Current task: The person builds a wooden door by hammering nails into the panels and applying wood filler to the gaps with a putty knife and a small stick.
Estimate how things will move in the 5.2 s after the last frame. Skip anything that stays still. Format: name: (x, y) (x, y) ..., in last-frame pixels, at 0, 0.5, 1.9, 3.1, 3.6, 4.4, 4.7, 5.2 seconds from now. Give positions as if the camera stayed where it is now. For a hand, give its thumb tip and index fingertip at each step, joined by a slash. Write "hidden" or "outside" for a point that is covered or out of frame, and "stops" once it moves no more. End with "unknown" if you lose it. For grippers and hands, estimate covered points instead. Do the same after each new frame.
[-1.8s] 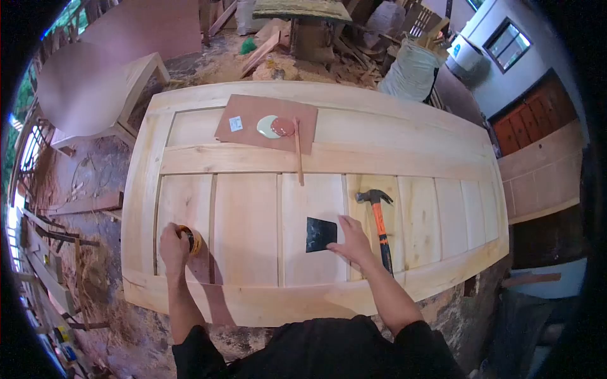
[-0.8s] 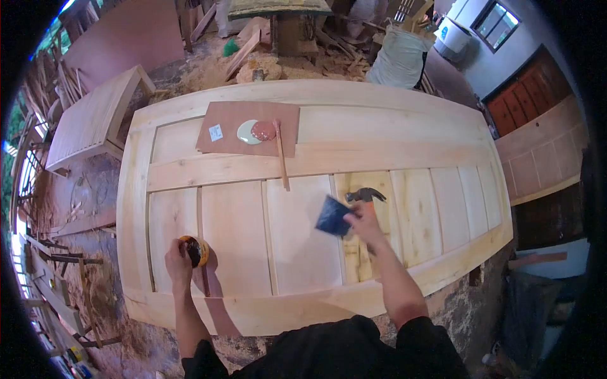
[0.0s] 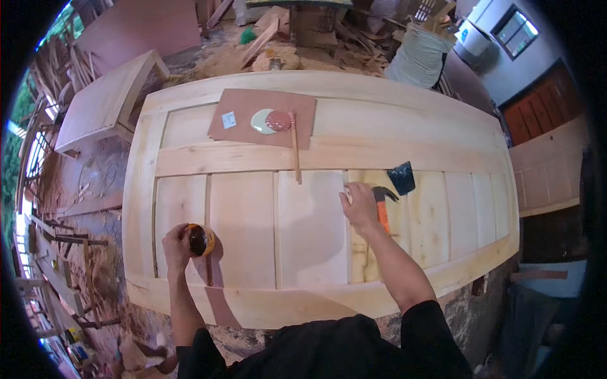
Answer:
claw hammer with orange and black handle: (383, 218) (383, 218) (369, 193) (337, 187) (345, 177) (348, 200) (354, 202) (354, 219)
thin wooden mixing stick: (295, 148) (294, 143) (317, 132) stops
left hand: (188, 230)/(187, 226) (185, 232)/(183, 233) (314, 170)/(314, 166) (307, 182)/(288, 160) (302, 181)/(287, 161) (274, 194)/(269, 179) (197, 236)/(196, 233) (196, 235)/(197, 236)
right hand: (342, 194)/(348, 183) (294, 177)/(299, 175) (364, 215)/(369, 211) (343, 204)/(349, 196) (343, 195)/(350, 193) (346, 212)/(351, 212) (349, 219)/(359, 202) (348, 230)/(352, 224)

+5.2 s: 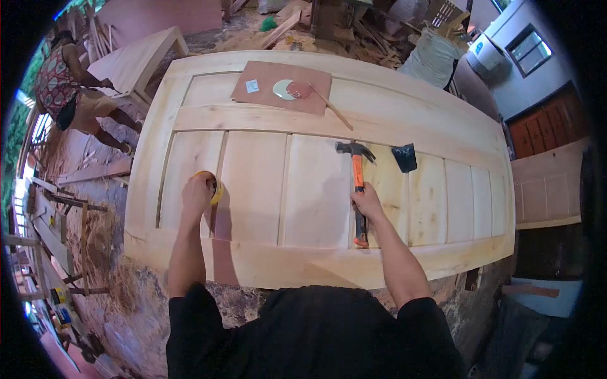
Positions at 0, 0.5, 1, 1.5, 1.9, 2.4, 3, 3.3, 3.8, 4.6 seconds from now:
claw hammer with orange and black handle: (358, 184) (367, 226) (362, 264) (356, 270) (354, 269) (371, 271) (341, 267) (356, 260) (429, 220) (433, 206)
yellow-orange tub of nails: (209, 189) (206, 191) (206, 191) (206, 191) (206, 191) (206, 191) (206, 191) (206, 191) (234, 185) (316, 199)
left hand: (209, 180)/(209, 181) (301, 244)/(303, 238) (319, 256)/(317, 251) (317, 256)/(315, 251) (316, 255)/(314, 250) (298, 255)/(299, 251) (297, 253)/(297, 249) (260, 228)/(249, 215) (250, 197)/(250, 194) (317, 187)/(317, 185)
right hand: (352, 194)/(356, 189) (360, 240)/(364, 238) (366, 280)/(368, 268) (362, 286)/(365, 276) (362, 284)/(366, 276) (366, 283)/(367, 271) (351, 279)/(354, 276) (363, 275)/(367, 270) (421, 232)/(425, 233) (418, 192)/(428, 182)

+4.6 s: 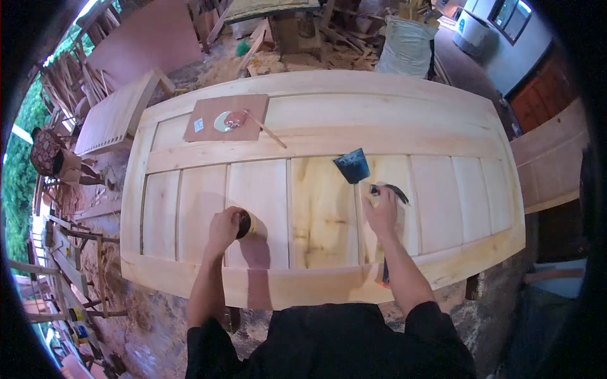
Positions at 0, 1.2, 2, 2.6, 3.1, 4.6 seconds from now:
claw hammer with orange and black handle: (387, 216) (378, 177) (346, 168) (365, 148) (341, 164) (379, 243)
left hand: (237, 213)/(241, 211) (319, 153)/(318, 149) (317, 154)/(316, 151) (312, 174)/(310, 169) (309, 175)/(307, 167) (294, 259)/(296, 253)
right hand: (365, 202)/(377, 188) (371, 206)/(376, 201) (352, 185)/(357, 181) (353, 171)/(360, 165) (350, 177)/(357, 174) (380, 263)/(386, 260)

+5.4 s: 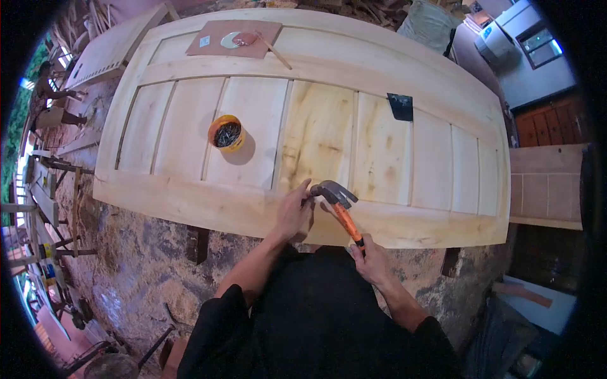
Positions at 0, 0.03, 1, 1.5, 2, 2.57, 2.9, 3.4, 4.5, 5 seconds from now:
claw hammer with orange and black handle: (348, 225) (348, 224) (375, 231) (337, 223) (361, 218) (415, 197) (426, 209) (412, 233) (405, 225) (422, 240)
yellow-orange tub of nails: (227, 134) (227, 134) (227, 134) (231, 131) (276, 125) (287, 129) stops
left hand: (310, 202)/(307, 179) (310, 202)/(307, 179) (269, 172)/(270, 161) (232, 135)/(226, 126) (275, 131)/(271, 122) (334, 149)/(332, 145) (380, 207)/(383, 202) (382, 209)/(385, 207) (369, 204)/(372, 200) (370, 206)/(370, 202)
right hand: (353, 247)/(360, 241) (353, 248)/(360, 241) (355, 250)/(365, 243) (342, 249)/(351, 246) (359, 241)/(368, 239) (416, 217)/(419, 215) (425, 229)/(428, 228) (417, 252)/(420, 250) (411, 247)/(414, 240) (418, 246)/(423, 242)

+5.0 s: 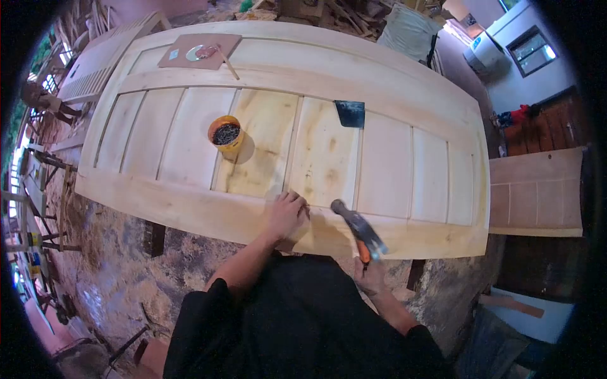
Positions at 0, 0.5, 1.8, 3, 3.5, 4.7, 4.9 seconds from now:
black putty knife: (350, 114) (350, 114) (393, 105) (384, 80) stops
claw hammer with orange and black handle: (363, 248) (365, 203) (379, 170) (385, 158) (364, 115) (383, 106) (360, 112)
left hand: (304, 209)/(304, 206) (303, 208)/(303, 204) (228, 133)/(227, 131) (331, 93)/(332, 89) (332, 96)/(332, 82) (331, 104)/(319, 84) (329, 103)/(317, 83)
right hand: (356, 254)/(362, 250) (371, 222)/(377, 220) (385, 122)/(400, 115) (384, 171)/(384, 174) (367, 126)/(370, 127) (377, 115)/(381, 111) (366, 124)/(370, 122)

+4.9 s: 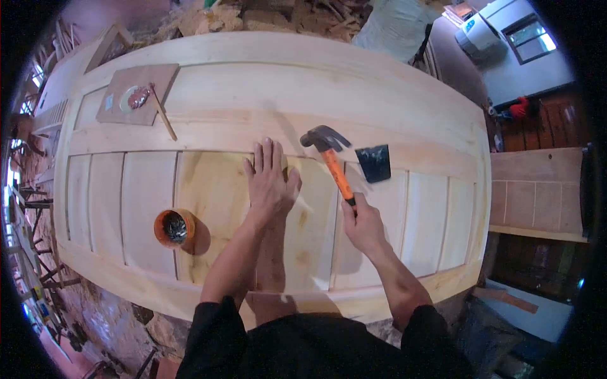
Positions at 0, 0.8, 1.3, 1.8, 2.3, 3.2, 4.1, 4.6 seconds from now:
black putty knife: (375, 163) (375, 163) (375, 163) (389, 167) (434, 176) (430, 171) stops
claw hammer with orange and black handle: (339, 176) (371, 188) (341, 183) (342, 201) (342, 201) (343, 193) (429, 205) (409, 192)
yellow-orange tub of nails: (175, 228) (175, 228) (175, 228) (174, 228) (278, 250) (280, 257) (289, 257) (289, 257)
left hand: (295, 169)/(275, 140) (287, 171)/(273, 149) (285, 170)/(271, 150) (204, 243)/(186, 230) (291, 267)/(289, 259) (281, 267)/(278, 265) (385, 163)/(386, 156) (382, 166)/(384, 143)
right hand: (345, 205)/(352, 198) (353, 210)/(359, 205) (343, 209)/(349, 206) (373, 176)/(391, 167) (415, 187)/(432, 177) (362, 230)/(363, 210) (429, 232)/(431, 223) (416, 217)/(420, 214)

